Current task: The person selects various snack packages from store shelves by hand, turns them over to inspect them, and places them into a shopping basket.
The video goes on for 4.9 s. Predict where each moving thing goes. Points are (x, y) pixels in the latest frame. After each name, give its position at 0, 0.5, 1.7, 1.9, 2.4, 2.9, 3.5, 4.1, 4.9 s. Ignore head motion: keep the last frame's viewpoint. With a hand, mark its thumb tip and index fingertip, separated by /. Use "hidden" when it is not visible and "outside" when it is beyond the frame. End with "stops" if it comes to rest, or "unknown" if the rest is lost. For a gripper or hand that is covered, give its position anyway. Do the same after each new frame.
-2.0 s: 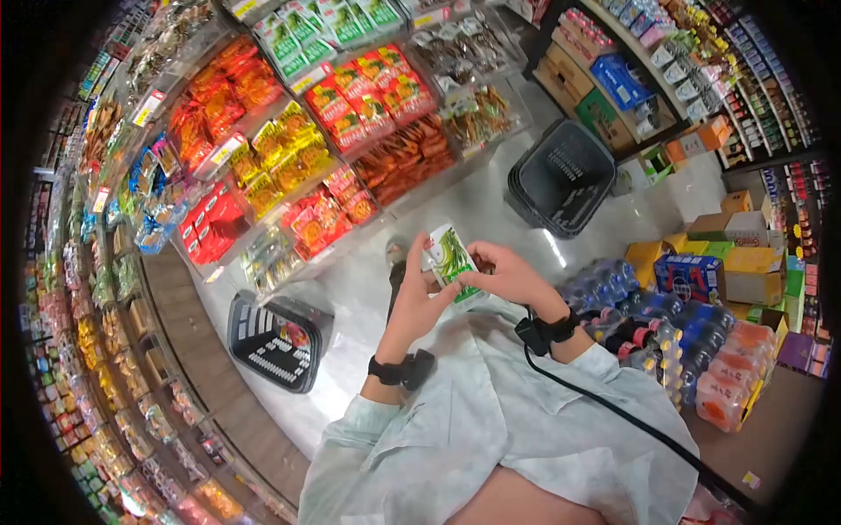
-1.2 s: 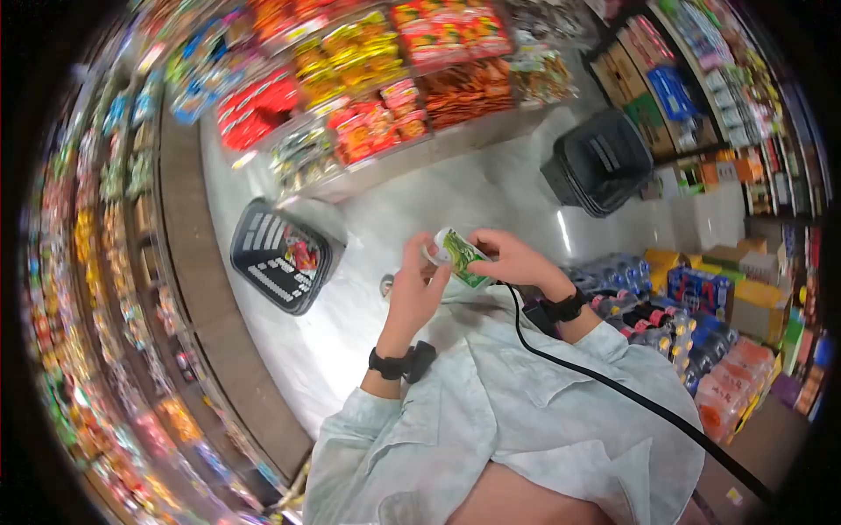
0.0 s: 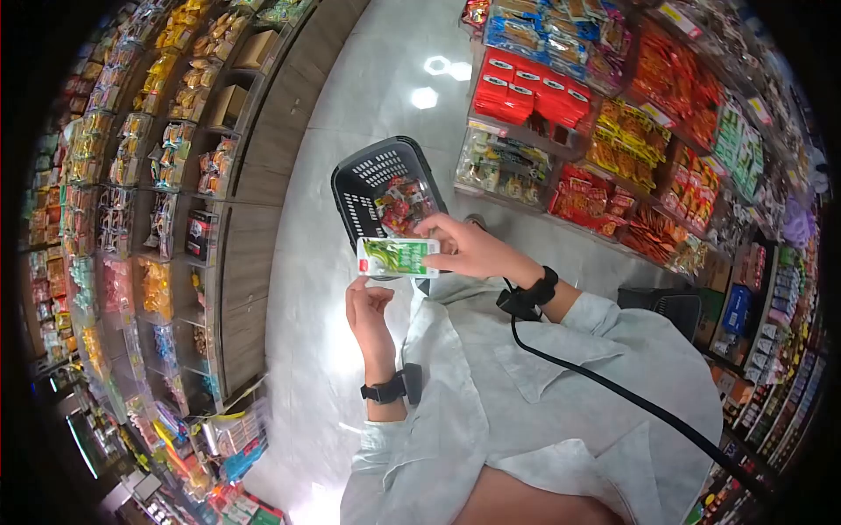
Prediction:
small dark red snack packet: hidden hidden hidden hidden hidden hidden hidden (566, 126) (699, 267)
left hand: (360, 285)/(372, 276) (390, 231)/(396, 230) (388, 311)/(391, 304) (423, 329)/(426, 321) (535, 343)/(536, 331) (587, 226)/(584, 220) (554, 149)/(539, 133) (575, 135)/(562, 123) (696, 278)/(698, 252)
right hand: (427, 262)/(419, 233) (419, 224)/(410, 215) (450, 341)/(452, 324) (486, 354)/(487, 338) (588, 349)/(587, 338) (633, 316)/(632, 307) (649, 288)/(647, 285) (675, 249)/(673, 242) (703, 276)/(700, 264)

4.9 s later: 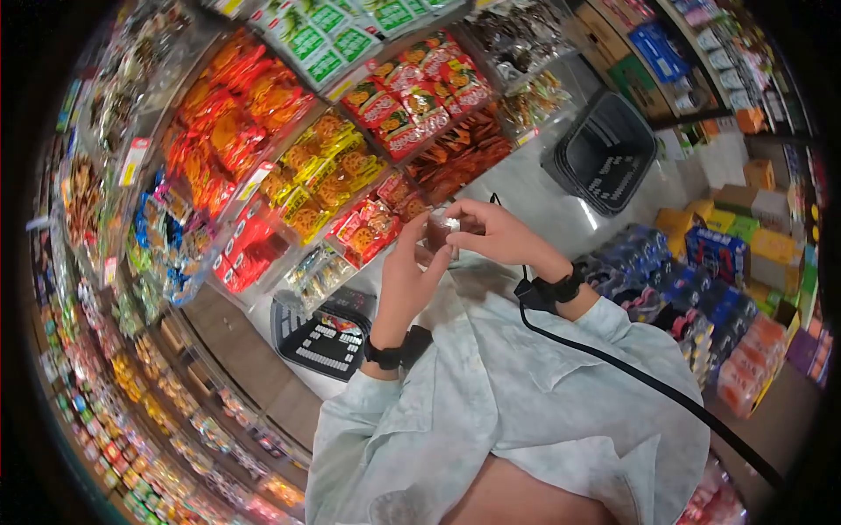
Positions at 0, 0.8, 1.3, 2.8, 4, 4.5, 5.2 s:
small dark red snack packet: (440, 232) (363, 330) (405, 383) (373, 488) (265, 440) hidden hidden
left hand: (448, 251)/(425, 214) (360, 339)/(369, 309) (401, 382)/(411, 375) (368, 487)/(373, 480) (275, 454)/(284, 448) (284, 453)/(289, 452) (302, 459)/(306, 457)
right hand: (451, 241)/(442, 222) (362, 357)/(357, 311) (404, 403)/(397, 368) (380, 495)/(361, 487) (280, 446)/(263, 435) (295, 461)/(289, 453) (320, 459)/(315, 451)

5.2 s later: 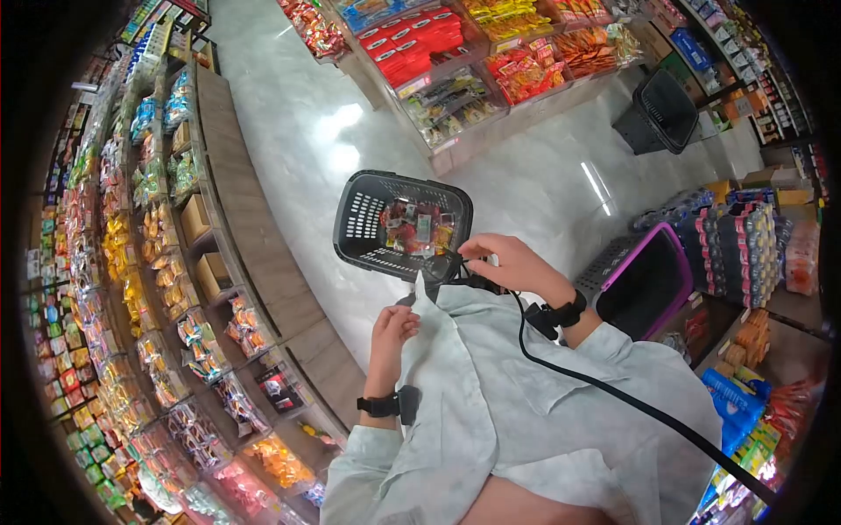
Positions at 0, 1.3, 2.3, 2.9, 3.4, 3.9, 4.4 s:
left hand: (401, 311)/(408, 310) (381, 263)/(387, 263) (492, 315)/(494, 319) (589, 327)/(600, 317) (615, 217)/(619, 205) (624, 142)/(624, 138) (653, 83)/(652, 82)
right hand: (473, 265)/(465, 251) (480, 262)/(479, 248) (595, 359)/(597, 347) (641, 379)/(643, 369) (683, 277)/(682, 266) (695, 191)/(691, 183) (707, 127)/(702, 120)

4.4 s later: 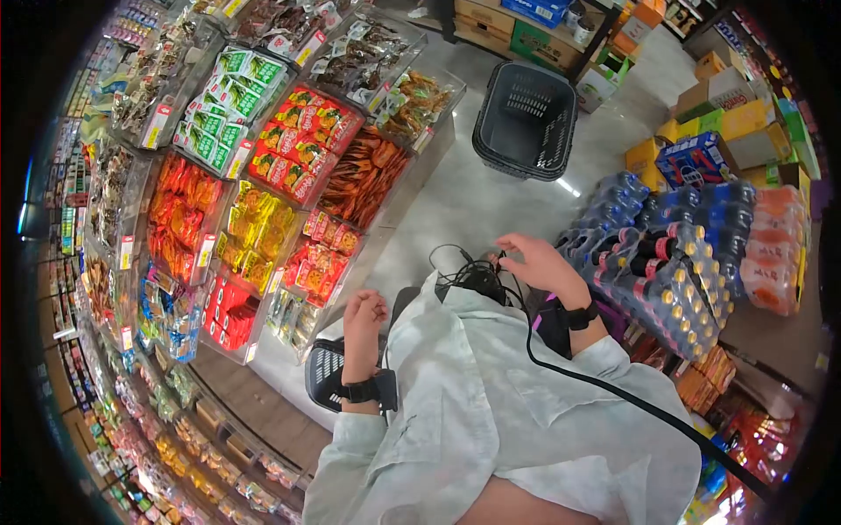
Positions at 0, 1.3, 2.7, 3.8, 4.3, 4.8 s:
red and yellow snack packet: hidden (317, 121) (338, 105) (449, 211) (389, 363) (363, 428)
left hand: (373, 298)/(375, 292) (332, 123)/(323, 130) (342, 116)/(341, 117) (434, 229)/(431, 228) (391, 376)/(385, 370) (373, 433)/(374, 429)
right hand: (504, 262)/(501, 244) (416, 32)/(405, 34) (356, 137)/(349, 104) (460, 208)/(457, 203) (394, 362)/(393, 348) (352, 428)/(350, 420)

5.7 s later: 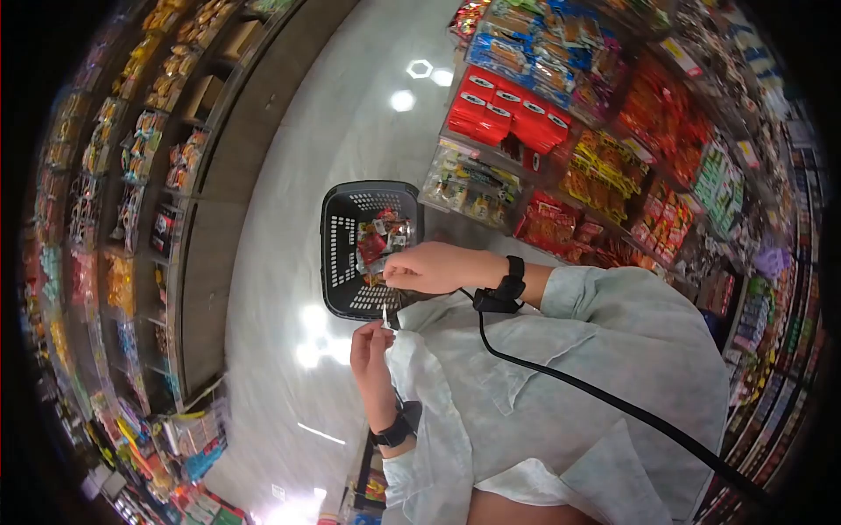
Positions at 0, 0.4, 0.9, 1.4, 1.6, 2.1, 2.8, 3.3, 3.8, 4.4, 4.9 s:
blue and clear snack packet: hidden hidden hidden hidden (512, 50) (509, 53) (375, 371) (449, 381) (542, 368) (509, 359) (364, 347)
left hand: (376, 330)/(381, 323) (368, 358)/(372, 351) (343, 355)/(350, 352) (390, 294)/(393, 289) (425, 259)/(422, 252) (416, 272)/(418, 263) (370, 361)/(378, 357) (429, 376)/(440, 367) (528, 374)/(530, 361) (506, 377)/(504, 362) (384, 380)/(390, 371)
right hand: (390, 284)/(394, 280) (412, 327)/(413, 315) (481, 328)/(484, 314) (533, 181)/(528, 169) (531, 106)/(527, 86) (517, 89)/(517, 60) (413, 372)/(402, 359) (478, 395)/(471, 367) (564, 375)/(557, 357) (536, 365)/(533, 339) (441, 376)/(435, 352)

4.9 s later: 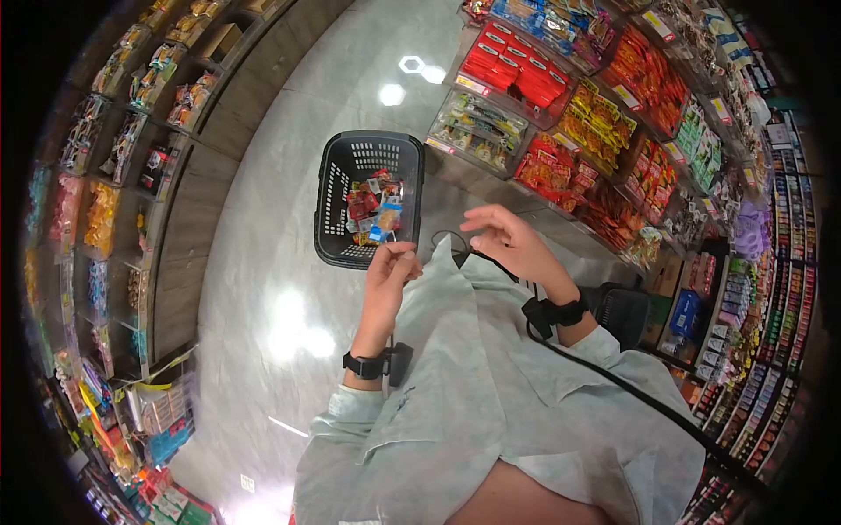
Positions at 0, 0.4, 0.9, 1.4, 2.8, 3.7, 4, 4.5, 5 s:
pink and clear snack packet: hidden hidden hidden hidden (611, 60) (619, 244) (609, 263) (532, 310) (460, 342)
left hand: (407, 254)/(413, 248) (436, 242)/(440, 243) (518, 238)/(518, 238) (576, 221)/(571, 221) (604, 55)/(606, 60) (616, 246)/(613, 242) (606, 269)/(602, 267) (520, 329)/(525, 321) (440, 359)/(442, 358)
right hand: (476, 241)/(469, 217) (509, 253)/(504, 239) (576, 240)/(569, 228) (609, 235)/(604, 224) (623, 170)/(621, 170) (621, 255)/(620, 247) (615, 270)/(612, 262) (543, 319)/(542, 307) (472, 349)/(477, 335)

